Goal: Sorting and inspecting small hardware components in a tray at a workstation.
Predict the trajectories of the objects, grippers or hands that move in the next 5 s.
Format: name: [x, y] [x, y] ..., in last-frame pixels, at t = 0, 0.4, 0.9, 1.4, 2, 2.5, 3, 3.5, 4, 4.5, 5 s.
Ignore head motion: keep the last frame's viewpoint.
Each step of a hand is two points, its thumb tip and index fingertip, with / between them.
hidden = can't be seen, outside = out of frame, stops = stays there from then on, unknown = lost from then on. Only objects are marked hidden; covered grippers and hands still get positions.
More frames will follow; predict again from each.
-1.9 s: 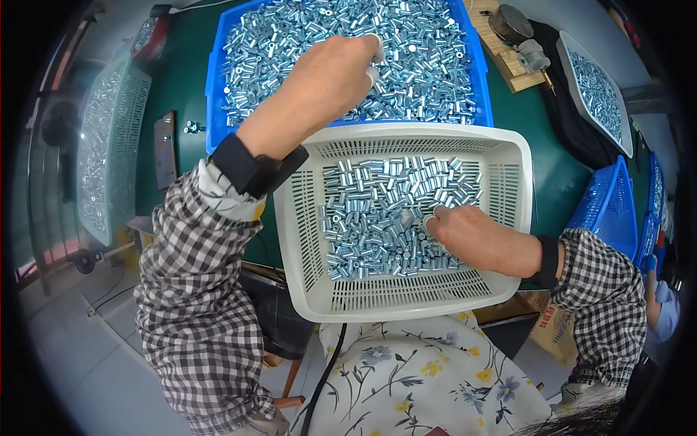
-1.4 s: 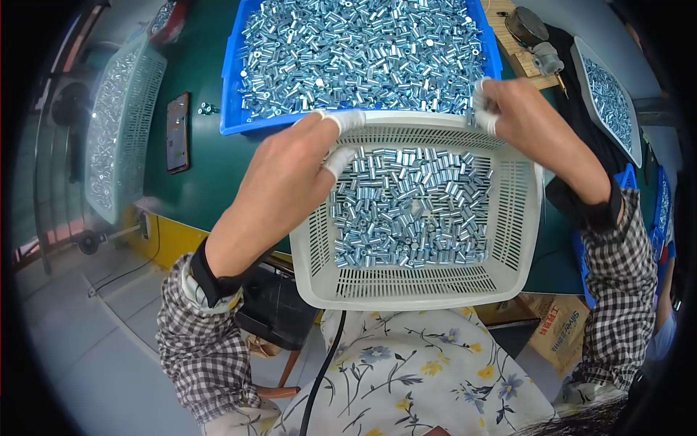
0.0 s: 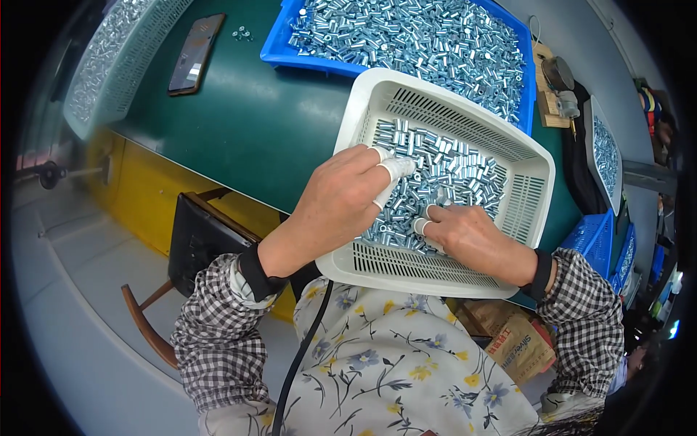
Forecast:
left hand: [377, 186]/[405, 168] [371, 188]/[402, 170] [372, 188]/[400, 171] [372, 188]/[396, 174] [374, 186]/[392, 177] [375, 187]/[392, 177] [376, 185]/[395, 175] [374, 185]/[383, 182] [384, 181]/[407, 166] [374, 188]/[395, 174] [375, 189]/[403, 169]
right hand: [435, 241]/[432, 233] [450, 235]/[444, 225] [451, 236]/[443, 227] [438, 239]/[433, 233] [436, 240]/[430, 234] [431, 240]/[428, 232] [426, 243]/[425, 234] [426, 247]/[422, 235] [431, 243]/[422, 231] [426, 245]/[421, 231] [502, 110]/[505, 97]

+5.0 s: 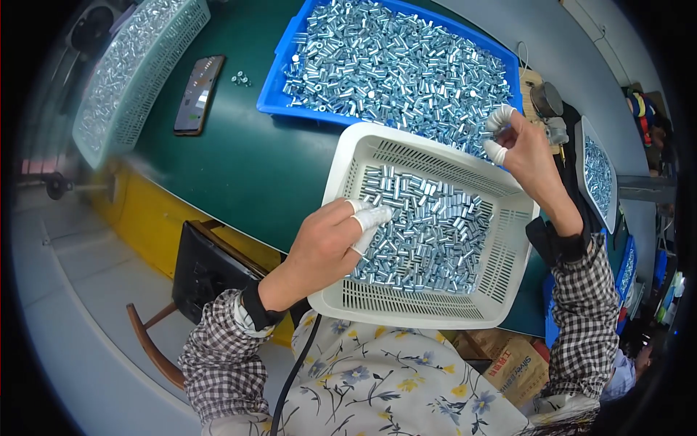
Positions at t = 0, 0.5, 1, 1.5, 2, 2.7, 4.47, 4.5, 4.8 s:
left hand: [363, 232]/[387, 214] [357, 228]/[376, 212] [360, 228]/[379, 208] [361, 226]/[378, 210] [361, 226]/[381, 210] [361, 226]/[380, 208] [355, 218]/[372, 196] [356, 217]/[372, 194] [358, 214]/[374, 191]
right hand: [484, 149]/[488, 136] [438, 226]/[427, 214] [402, 253]/[397, 247] [402, 261]/[397, 255] [404, 250]/[405, 247] [424, 228]/[410, 217] [416, 242]/[410, 234] [407, 260]/[402, 254] [388, 277]/[382, 273]

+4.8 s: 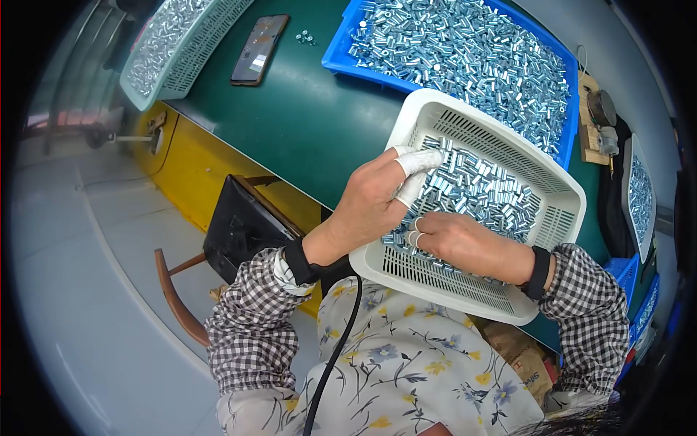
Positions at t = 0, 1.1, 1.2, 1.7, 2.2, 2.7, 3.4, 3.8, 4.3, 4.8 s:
left hand: [415, 180]/[435, 159] [420, 181]/[441, 164] [421, 182]/[443, 164] [408, 181]/[428, 159] [409, 186]/[430, 167] [402, 190]/[423, 170] [403, 182]/[427, 161] [403, 179]/[429, 158] stops
right hand: [431, 253]/[426, 248] [516, 134]/[514, 113] [533, 111]/[531, 90] [435, 207]/[432, 199] [439, 216]/[433, 199] [432, 216]/[429, 203] [509, 116]/[510, 102] [458, 241]/[457, 231] [513, 147]/[510, 133] [416, 223]/[417, 219]

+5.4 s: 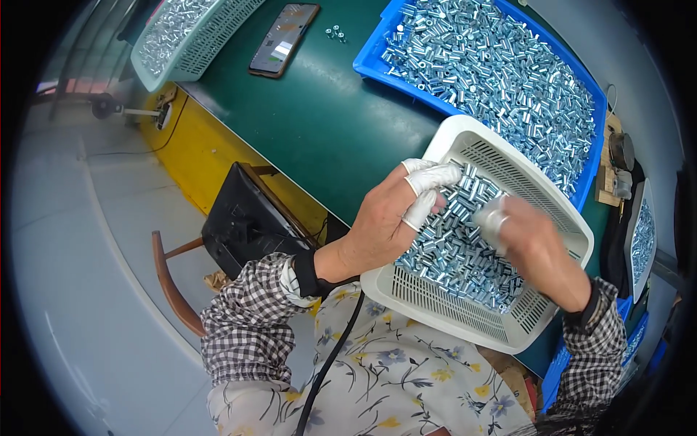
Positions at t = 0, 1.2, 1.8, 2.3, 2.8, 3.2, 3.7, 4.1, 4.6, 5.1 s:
left hand: [429, 197]/[453, 177] [432, 195]/[459, 181] [441, 204]/[463, 189] [444, 201]/[463, 186] [445, 203]/[465, 190] [443, 200]/[464, 189] [440, 200]/[460, 189] [429, 200]/[451, 192] [430, 200]/[452, 188] [435, 206]/[457, 196]
right hand: [499, 237]/[485, 220] [423, 267]/[421, 263] [428, 272]/[425, 267] [428, 267]/[424, 259] [436, 268]/[429, 256] [426, 268]/[426, 261] [427, 265]/[428, 259] [420, 262]/[420, 257] [451, 246]/[452, 238] [569, 140]/[571, 135]

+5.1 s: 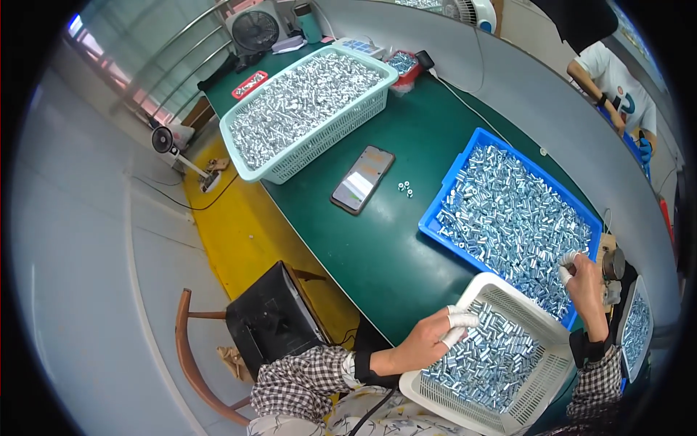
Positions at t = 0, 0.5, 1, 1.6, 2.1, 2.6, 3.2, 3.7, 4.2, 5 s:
blue perforated plastic basket: [607, 399] [607, 399] [607, 399] [607, 399] [607, 399] [607, 399] [607, 399] [579, 414] [577, 419] outside
left hand: [459, 332]/[476, 325] [457, 334]/[474, 327] [454, 330]/[471, 323] [424, 312]/[438, 308] [444, 322]/[440, 304] [436, 313]/[450, 308] [419, 311]/[427, 275] [556, 429]/[568, 398] [567, 413]/[566, 399] [552, 426]/[555, 421]
right hand: [564, 272]/[566, 268] [561, 266]/[563, 253] [458, 393]/[459, 387] [423, 384]/[429, 380] [425, 377]/[430, 373] [545, 266]/[550, 258] unknown

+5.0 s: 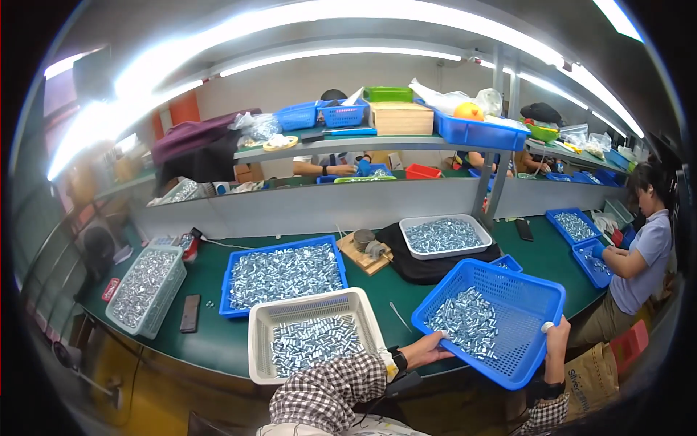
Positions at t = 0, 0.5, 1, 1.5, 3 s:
blue perforated plastic basket: [490, 320] [462, 301] [385, 300] [369, 287] [388, 289]
left hand: [446, 333]/[449, 329] [415, 337]/[423, 334] [358, 349]/[361, 349] [358, 343]/[363, 343] [375, 337]/[383, 335]
right hand: [542, 329]/[542, 317] [556, 287]/[551, 264] [437, 272]/[436, 240] [406, 250]/[406, 215] [444, 248]/[449, 208]

